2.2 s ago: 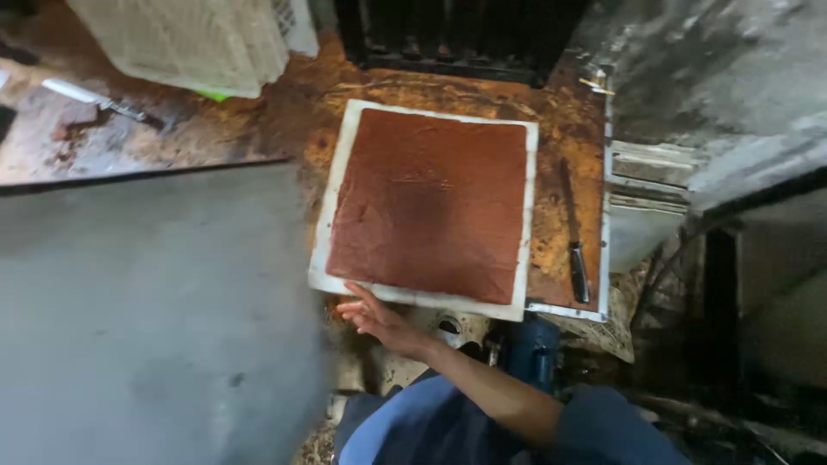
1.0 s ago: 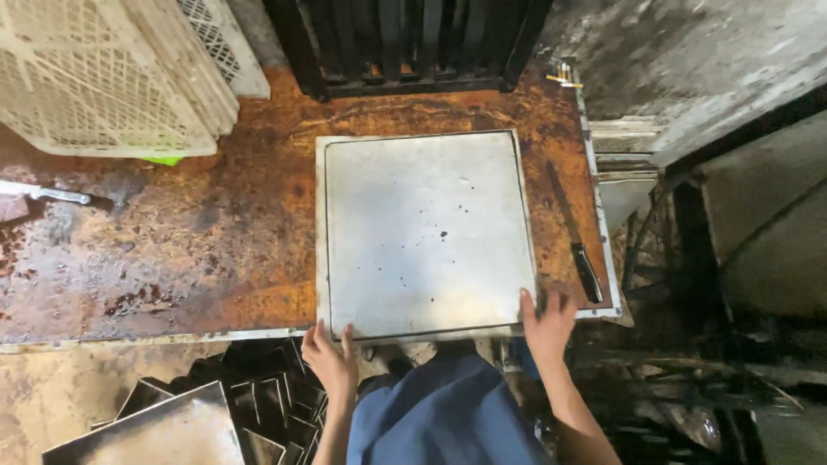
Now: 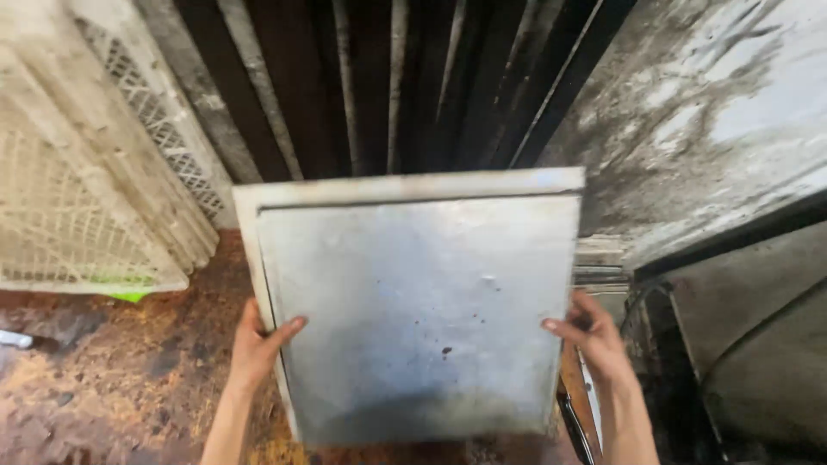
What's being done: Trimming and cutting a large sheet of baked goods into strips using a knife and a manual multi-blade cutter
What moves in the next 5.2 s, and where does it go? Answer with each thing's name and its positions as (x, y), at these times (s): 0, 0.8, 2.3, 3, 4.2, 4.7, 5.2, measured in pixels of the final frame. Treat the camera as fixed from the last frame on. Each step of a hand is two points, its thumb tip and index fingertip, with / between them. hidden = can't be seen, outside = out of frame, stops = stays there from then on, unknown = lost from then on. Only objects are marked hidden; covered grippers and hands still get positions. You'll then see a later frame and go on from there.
silver metal tray: (420, 316) hidden (406, 458) (406, 458) (410, 425) outside hidden
white square board: (413, 304) (406, 390) outside (439, 277) (383, 220) stops
left hand: (302, 323)/(279, 307) outside outside (386, 250)/(383, 237) outside outside unknown
right hand: (544, 326)/(551, 298) outside outside outside unknown

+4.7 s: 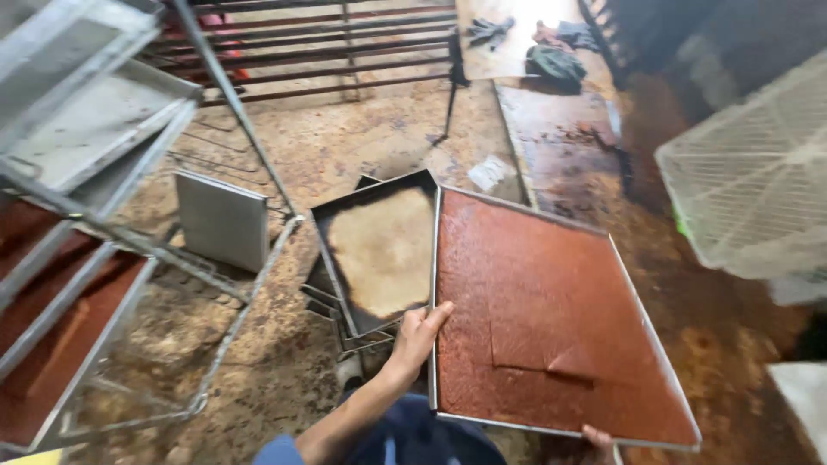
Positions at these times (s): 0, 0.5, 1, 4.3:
silver metal tray: (549, 316) (202, 72) (179, 41) hidden
brown cake sheet with seams: (549, 316) (173, 59) (151, 25) hidden
left hand: (449, 307)/(442, 332) (140, 156)/(153, 189) (127, 132)/(131, 127) unknown

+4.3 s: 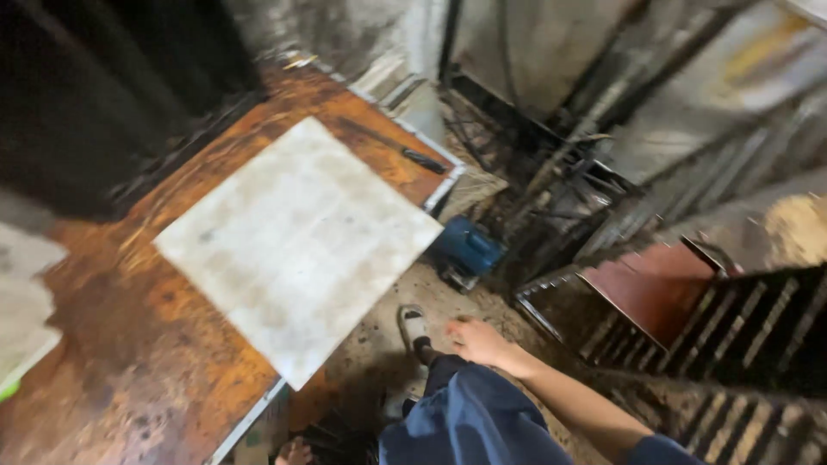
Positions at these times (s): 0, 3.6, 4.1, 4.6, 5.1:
stained baking pan: (653, 291) hidden (367, 233) (270, 216) (247, 205)

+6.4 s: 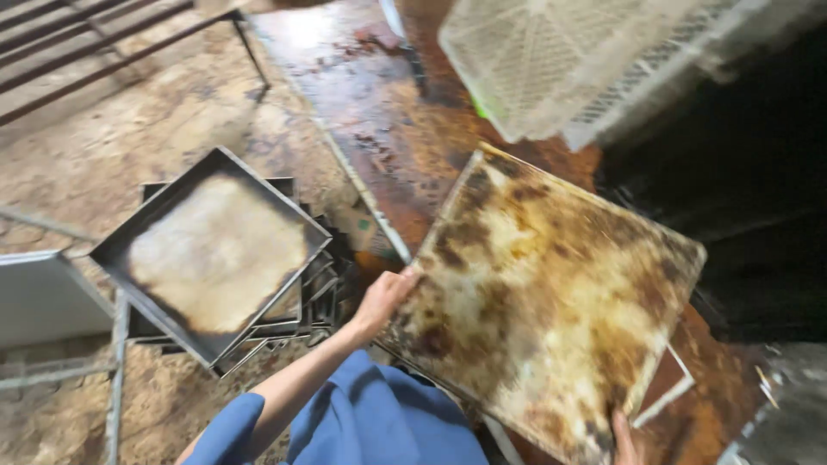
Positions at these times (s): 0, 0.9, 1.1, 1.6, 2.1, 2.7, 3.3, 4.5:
brown cake sheet: (662, 378) (662, 378) (662, 378) (662, 378) (548, 347) (579, 343) (546, 347) (550, 342)
stained baking pan: (543, 304) (206, 239) (198, 251) (266, 216) stops
right hand: (579, 413)/(578, 419) (263, 310)/(261, 298) (255, 319)/(256, 308) (502, 412)/(512, 405) (623, 369)/(655, 390) (657, 431)/(680, 423) outside/(626, 464) (575, 421)/(588, 433)

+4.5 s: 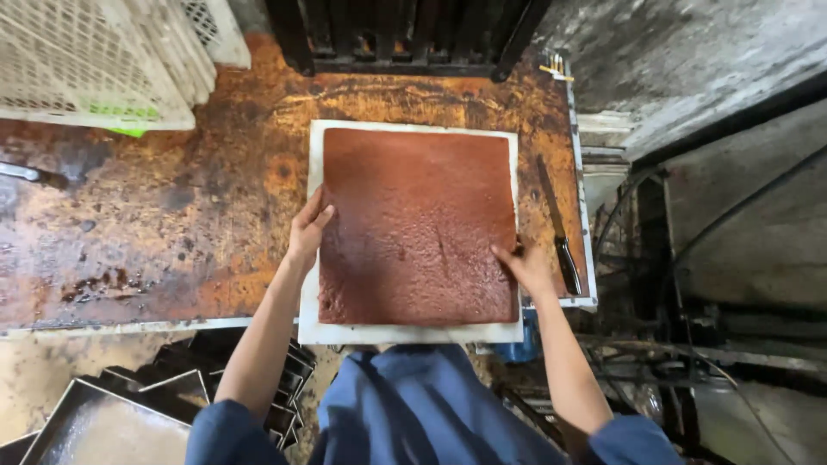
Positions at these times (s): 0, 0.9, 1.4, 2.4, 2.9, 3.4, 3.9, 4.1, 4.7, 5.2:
white square board: (412, 230) (418, 209) stops
brown cake sheet: (417, 227) (422, 203) stops
black slatted cutting guide: (407, 36) (407, 36) (407, 36) outside outside outside outside (440, 211) (411, 204) (413, 201)
black slatted cutting guide: hidden hidden hidden outside outside outside (414, 28) stops
left hand: (331, 208)/(317, 186) (331, 305)/(321, 321) (348, 172)/(327, 167) outside outside outside outside (261, 234)/(261, 209) (333, 280)/(322, 286) (336, 278)/(327, 242)
right hand: (492, 245)/(509, 237) (530, 291)/(531, 293) (488, 190)/(518, 173) outside outside outside (613, 27)/(634, 9) (688, 249)/(644, 229) (522, 294)/(527, 308) (553, 278)/(575, 268)

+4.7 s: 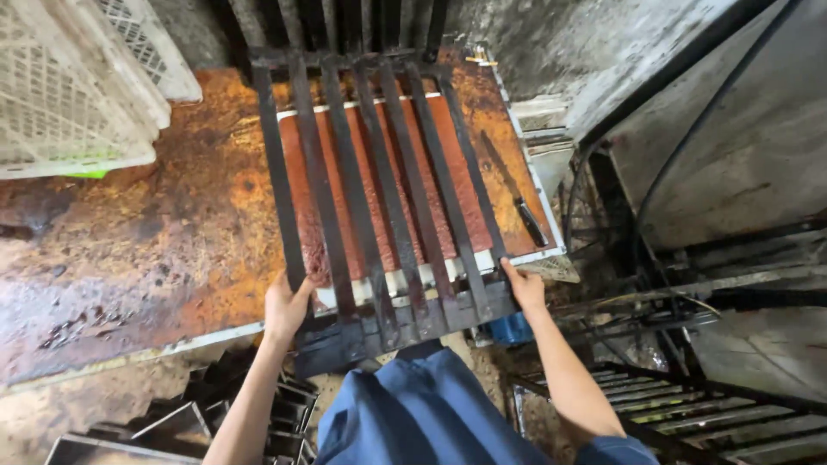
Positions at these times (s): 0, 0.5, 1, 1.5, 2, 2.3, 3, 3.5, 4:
long black-handled knife: (516, 191) (512, 185) (496, 179) (438, 151) (437, 141) (433, 158) (436, 163) (434, 170) (447, 199)
black slatted cutting guide: (381, 207) (382, 204) (367, 211) (367, 217) (360, 220) (362, 217) (358, 217) (356, 215) (360, 208)
left hand: (317, 275)/(307, 283) (319, 272)/(304, 237) (448, 268)/(431, 220) (448, 271)/(434, 226) (444, 271)/(433, 228) (447, 270)/(437, 227) (447, 271)/(435, 228) (446, 271)/(435, 228) (448, 265)/(436, 221)
right hand: (499, 259)/(507, 275) (522, 236)/(538, 221) (492, 198)/(503, 182) (432, 152)/(433, 133) (422, 147)/(427, 122) (431, 160)/(444, 156) (434, 170)/(445, 174) (430, 172)/(442, 176) (444, 201)/(456, 194)

